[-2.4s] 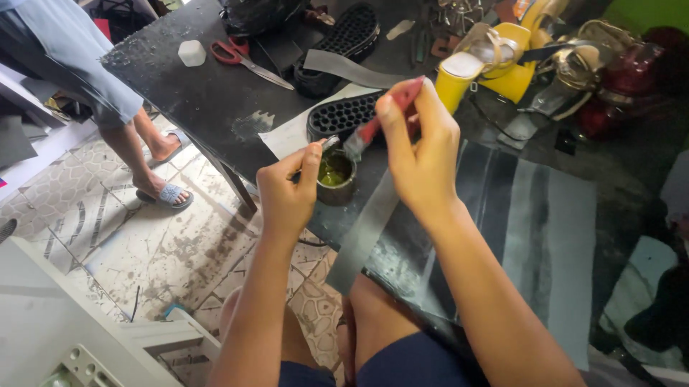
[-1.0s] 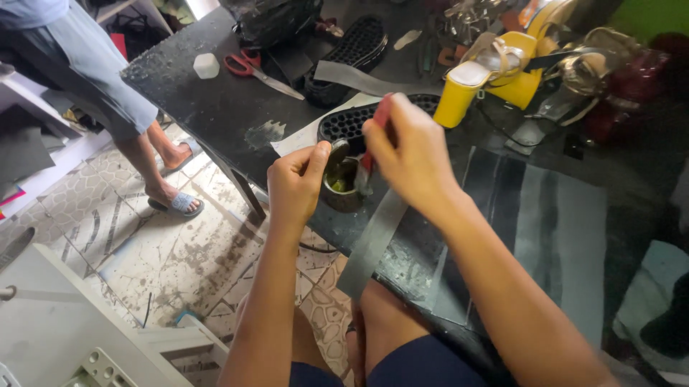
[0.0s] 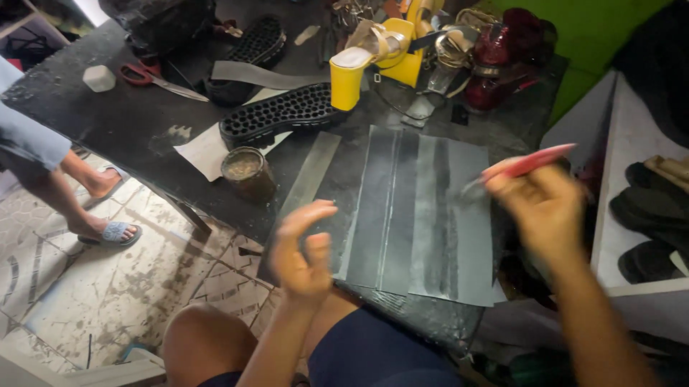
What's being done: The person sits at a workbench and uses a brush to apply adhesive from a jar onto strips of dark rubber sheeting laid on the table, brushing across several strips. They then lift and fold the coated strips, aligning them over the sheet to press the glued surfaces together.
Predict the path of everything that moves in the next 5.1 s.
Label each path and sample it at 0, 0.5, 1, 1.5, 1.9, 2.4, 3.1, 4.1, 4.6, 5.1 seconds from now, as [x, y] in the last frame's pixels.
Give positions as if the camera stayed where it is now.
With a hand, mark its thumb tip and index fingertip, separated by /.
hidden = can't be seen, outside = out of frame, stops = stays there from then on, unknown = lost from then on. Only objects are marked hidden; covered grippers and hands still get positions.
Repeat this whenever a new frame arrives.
red-handled glue brush: [519, 167] [474, 184] [484, 124] [478, 191] [468, 121] [465, 162] [481, 132] [491, 201] [468, 135] [517, 125]
left hand: [321, 233]/[320, 210] [350, 232]/[365, 193] stops
right hand: [495, 180]/[495, 172] [462, 191]/[463, 186] [468, 134]/[475, 130] [465, 197]/[464, 190] [459, 129]/[461, 124] [455, 166]/[458, 163] [468, 139]/[470, 135] [470, 212]/[473, 205] [457, 146]/[460, 143] [490, 136]/[496, 126]

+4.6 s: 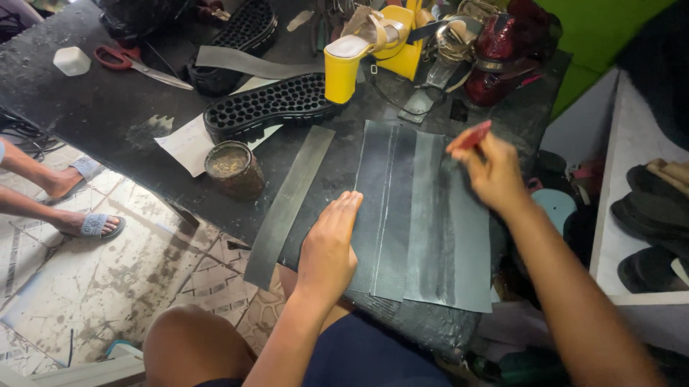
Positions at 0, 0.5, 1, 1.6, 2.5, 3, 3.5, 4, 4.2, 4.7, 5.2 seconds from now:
red-handled glue brush: [466, 139] [520, 133] [460, 135] [470, 281] [472, 252] [479, 285] [457, 286] [472, 288] [467, 230] [510, 123] [477, 234]
left hand: [339, 233]/[356, 195] [339, 235]/[354, 197] [339, 235]/[355, 197] [339, 233]/[355, 196] [349, 225]/[355, 200] stops
right hand: [455, 151]/[457, 148] [491, 144]/[498, 133] [449, 142]/[456, 138] [455, 286]/[457, 277] [451, 258]/[461, 256] [454, 287]/[462, 282] [441, 287]/[449, 282] [458, 293]/[458, 286] [449, 241]/[454, 234] [483, 130]/[494, 121] [456, 247]/[457, 242]

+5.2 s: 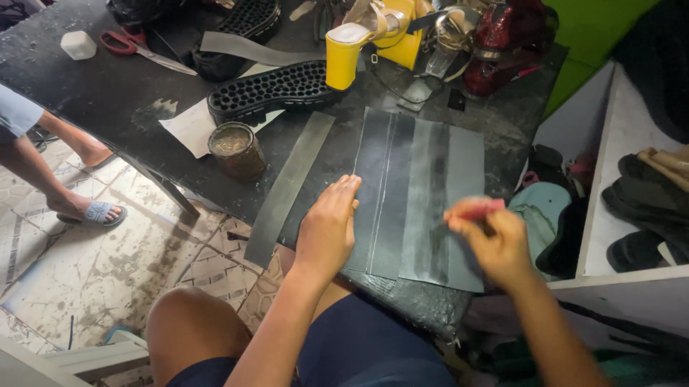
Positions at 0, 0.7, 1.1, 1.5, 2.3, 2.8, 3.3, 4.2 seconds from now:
red-handled glue brush: [472, 212] [539, 98] [442, 149] [464, 83] [314, 100] [256, 107] [221, 125] [153, 90]
brown glue jar: [238, 153] [238, 153] [238, 153] [238, 153] [238, 153] [234, 148] [225, 145] [151, 109]
round glue jar lid: [230, 141] [230, 141] [230, 141] [230, 141] [230, 141] [232, 134] [222, 135] [144, 89]
left hand: [352, 204]/[357, 180] [351, 202]/[355, 180] [351, 202]/[357, 179] [350, 202]/[356, 179] [227, 169]/[199, 147] [236, 139]/[211, 113] [235, 138]/[202, 127] [184, 119]/[89, 65]
right hand: [452, 224]/[452, 220] [510, 108]/[517, 103] [428, 169]/[429, 165] [452, 88]/[459, 84] [326, 107]/[316, 93] [267, 124]/[264, 106] [238, 138]/[236, 121] [343, 254]/[339, 237]

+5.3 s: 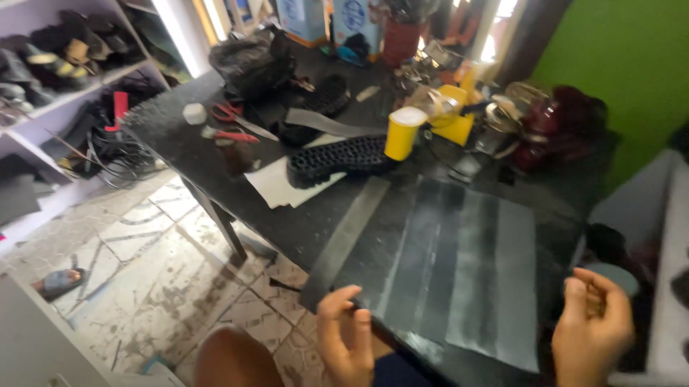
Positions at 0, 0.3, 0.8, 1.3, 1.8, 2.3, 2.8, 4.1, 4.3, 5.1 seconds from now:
left hand: [358, 309]/[347, 291] [402, 320]/[392, 285] [476, 345]/[443, 282] [476, 233]/[442, 188] [476, 239]/[442, 192] [472, 260]/[441, 209] [469, 274]/[438, 220] outside/[421, 307] [462, 386]/[427, 295] [484, 225]/[448, 179]
right hand: [575, 284]/[577, 279] [541, 317]/[539, 318] [497, 328]/[491, 317] [504, 323]/[500, 315] [511, 331]/[509, 318] outside/[430, 341] outside/[437, 325] [531, 351]/[512, 329] [532, 349]/[504, 335] [539, 350]/[506, 336]

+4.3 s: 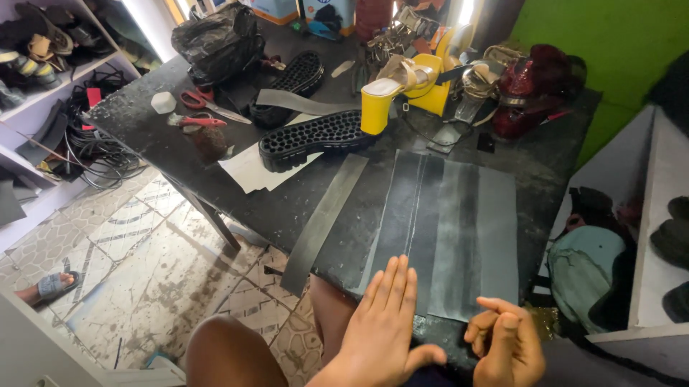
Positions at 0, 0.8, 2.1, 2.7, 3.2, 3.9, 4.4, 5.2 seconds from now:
left hand: [446, 357]/[407, 272] [463, 198]/[426, 155] outside/[400, 309] [357, 334]/[366, 319] [399, 369]/[388, 339] [354, 350]/[362, 331] [340, 340]/[340, 334] [251, 289]/[249, 276]

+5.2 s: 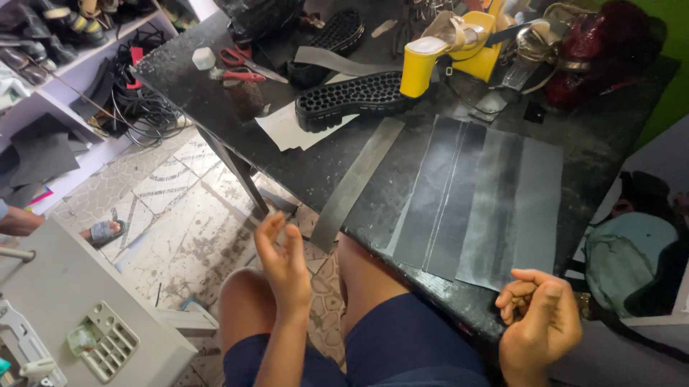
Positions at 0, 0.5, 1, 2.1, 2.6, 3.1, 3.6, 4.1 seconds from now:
long dark rubber strip: [344, 66] [344, 66] [344, 66] [344, 66] [331, 19] outside [380, 88] [491, 277]
left hand: [287, 230]/[286, 220] [335, 245]/[297, 209] [337, 230]/[311, 210] [311, 53]/[301, 19] [337, 58]/[353, 28] outside [293, 77]/[277, 57] [455, 278]/[467, 277]
right hand: [556, 283]/[520, 274] [552, 281]/[517, 276] [549, 281]/[514, 277] [535, 294]/[511, 283] unknown

